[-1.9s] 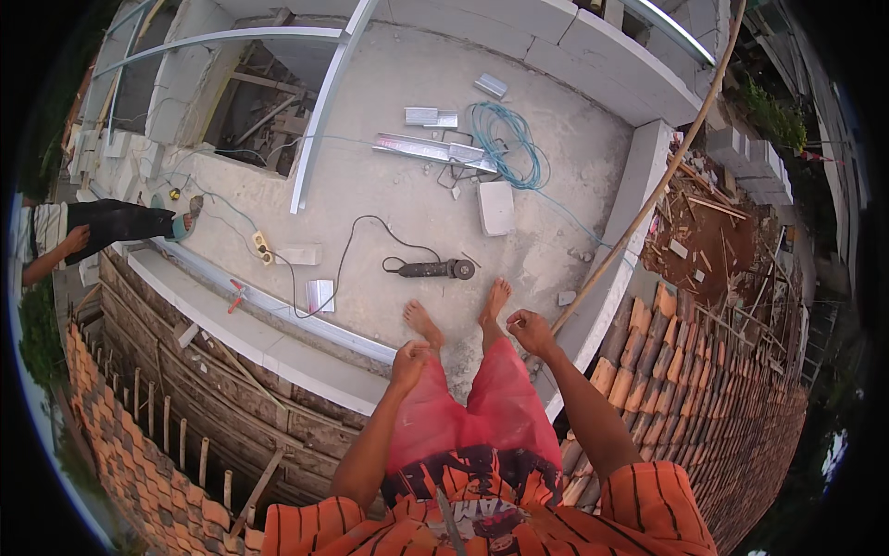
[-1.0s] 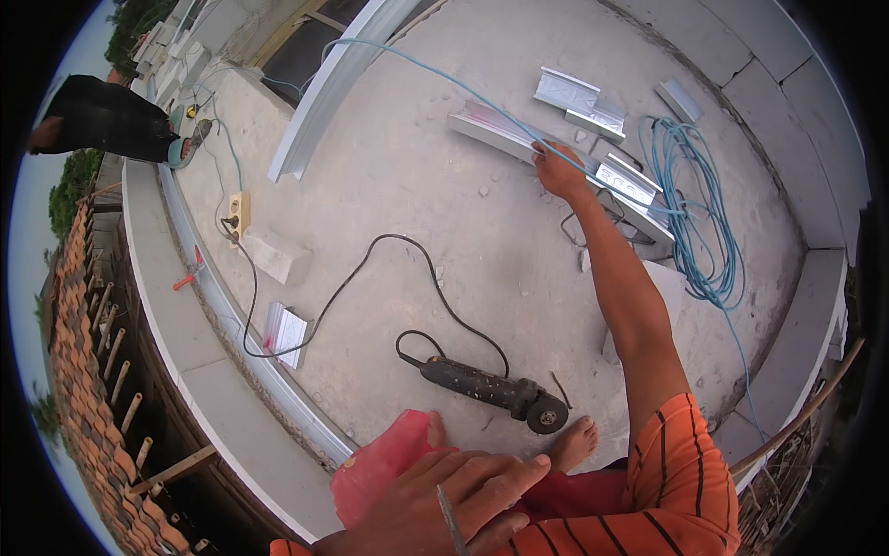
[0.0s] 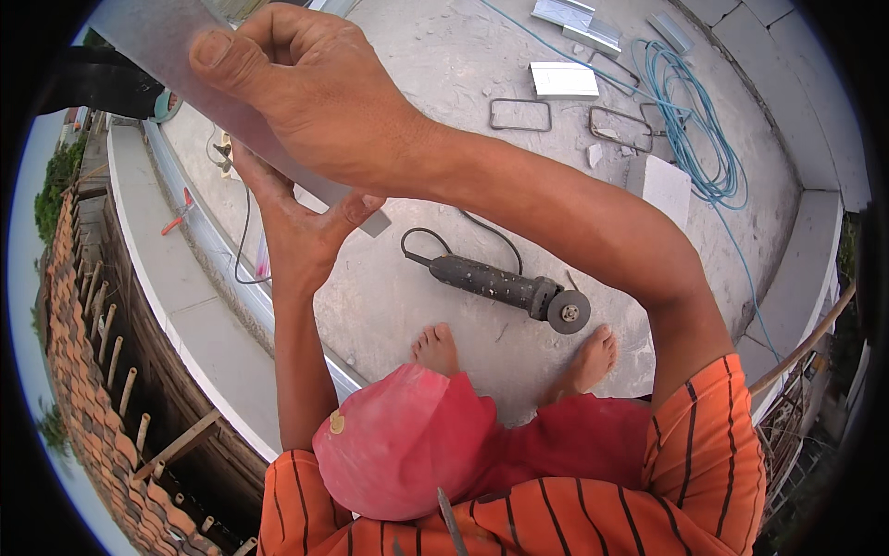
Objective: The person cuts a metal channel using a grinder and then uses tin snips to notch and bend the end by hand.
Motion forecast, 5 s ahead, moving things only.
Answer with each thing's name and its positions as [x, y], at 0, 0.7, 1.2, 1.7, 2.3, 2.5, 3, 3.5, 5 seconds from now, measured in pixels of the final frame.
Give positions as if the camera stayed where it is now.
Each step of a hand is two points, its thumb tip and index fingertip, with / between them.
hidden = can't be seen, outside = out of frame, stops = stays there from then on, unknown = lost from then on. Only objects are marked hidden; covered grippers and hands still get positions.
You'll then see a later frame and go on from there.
long silver metal channel with pink mark: [243, 118] [350, 246] [369, 229] [421, 187] [463, 255] [437, 226] [444, 168] [444, 168] [451, 182]
dark grey angle grinder: [506, 288] [508, 285] [538, 273] [568, 310] [658, 277] [618, 271] [559, 224] [514, 216] [473, 238]
left hand: [362, 175]/[259, 123] [363, 290]/[360, 266] [381, 269]/[376, 247] [426, 228]/[427, 199] [450, 286]/[455, 264] [418, 256]/[434, 222] [459, 226]/[452, 179] [506, 295]/[516, 300] [422, 208]/[419, 162]
right hand: [187, 61]/[223, 84] [480, 276]/[449, 290] [533, 236]/[510, 240] [611, 307]/[589, 280] [613, 358]/[609, 292] [583, 333]/[582, 292] [532, 272]/[541, 237] [494, 246]/[506, 219] [458, 258]/[470, 234]

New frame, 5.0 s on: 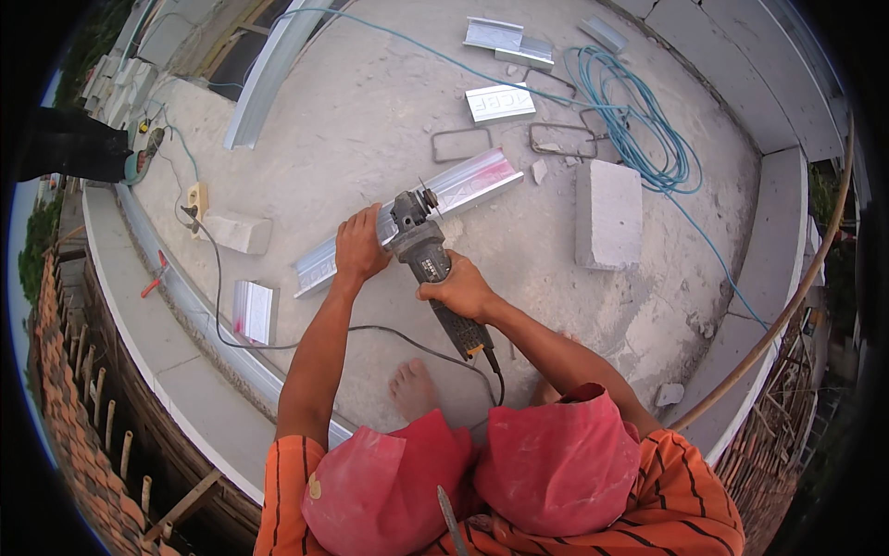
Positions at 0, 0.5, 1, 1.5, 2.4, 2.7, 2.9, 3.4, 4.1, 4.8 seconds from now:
dark grey angle grinder: [435, 271] [435, 277] [438, 276] [449, 271] [453, 270] [455, 270] [455, 269] [454, 267] [453, 261] [452, 254]
right hand: [422, 293]/[432, 268] [421, 299]/[434, 275] [423, 299]/[436, 275] [435, 294]/[447, 272] [439, 293]/[450, 274] [440, 291]/[450, 274] [441, 290]/[449, 274] [439, 290]/[448, 272] [437, 283]/[447, 266] [436, 275]/[445, 251]

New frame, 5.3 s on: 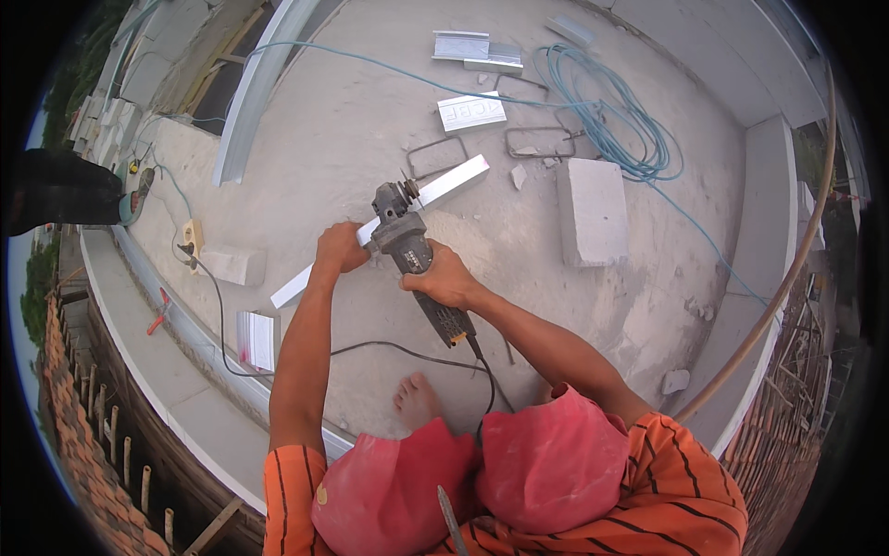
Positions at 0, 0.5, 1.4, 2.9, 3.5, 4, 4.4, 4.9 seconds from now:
long silver metal channel with pink mark: [376, 227] [377, 229] hidden [377, 227] [377, 229] [376, 230] [397, 254] [391, 252]
dark grey angle grinder: [415, 260] [420, 254] [427, 253] [423, 255] [424, 256] [424, 260] [423, 274] [430, 276]
right hand: [405, 283]/[416, 257] [406, 275]/[417, 255] [413, 273]/[420, 259] [405, 272]/[412, 268] [407, 275]/[414, 271] [408, 283]/[417, 267] [409, 298]/[418, 273] [416, 299]/[429, 273]

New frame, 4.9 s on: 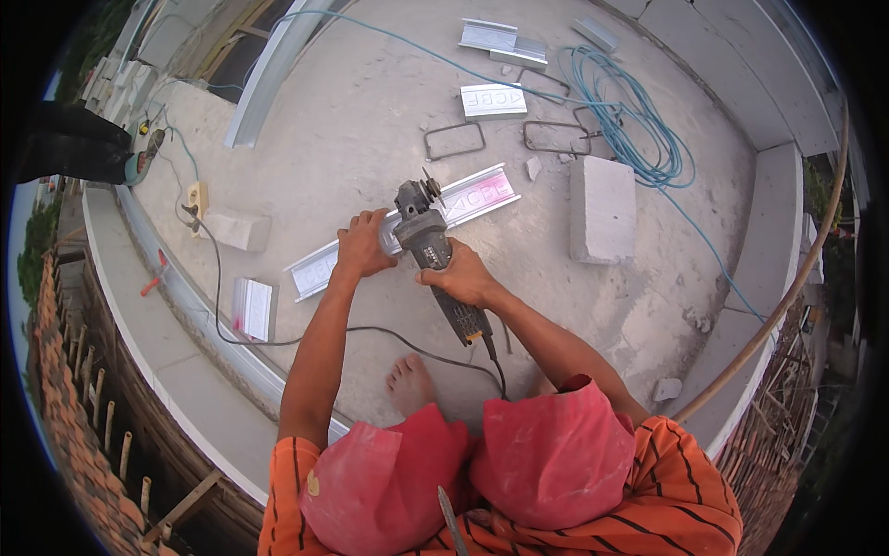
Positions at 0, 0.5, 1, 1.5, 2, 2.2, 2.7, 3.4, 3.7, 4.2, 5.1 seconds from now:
dark grey angle grinder: [436, 256] [435, 251] [436, 250] [436, 250] [437, 249] [436, 248] [436, 247] [434, 237] [428, 239] [431, 247] [435, 248]
right hand: [420, 277]/[434, 254] [420, 269]/[431, 252] [422, 268]/[431, 253] [422, 267]/[431, 252] [422, 267]/[431, 253] [422, 265]/[430, 252] [423, 264]/[431, 253] [418, 261]/[428, 239] [413, 261]/[424, 238] [417, 265]/[427, 247] [420, 264]/[424, 255]

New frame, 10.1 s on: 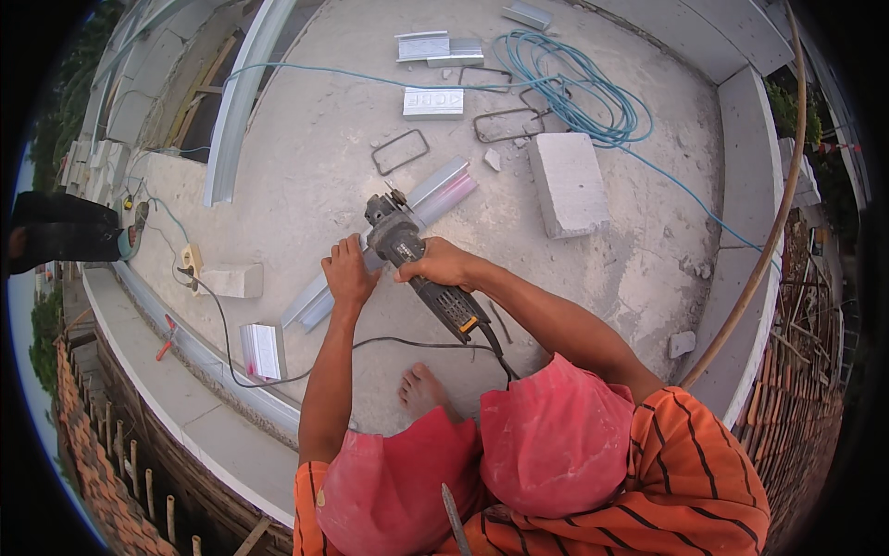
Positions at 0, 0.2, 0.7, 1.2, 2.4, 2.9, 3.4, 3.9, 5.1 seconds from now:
long silver metal channel with pink mark: [375, 246] [374, 246] [375, 247] [375, 247] [350, 256] [366, 241] [395, 246] stops
dark grey angle grinder: [415, 260] [415, 259] [411, 258] [411, 257] [458, 222] [461, 225] [445, 239] [452, 236] [389, 274]
left hand: [376, 270]/[358, 238] [377, 269]/[358, 237] [377, 270]/[358, 237] [378, 268]/[358, 238] [367, 250]/[327, 246] [369, 248]/[334, 240] [396, 272]/[372, 252] [462, 324]/[464, 299] [440, 354]/[407, 324]
right hand: [399, 277]/[407, 275] [398, 276]/[405, 274] [393, 270]/[403, 271] [393, 270]/[403, 271] [443, 240]/[448, 226] [446, 240]/[450, 228] [429, 257]/[434, 240] [432, 248]/[440, 232] [377, 300]/[391, 268]

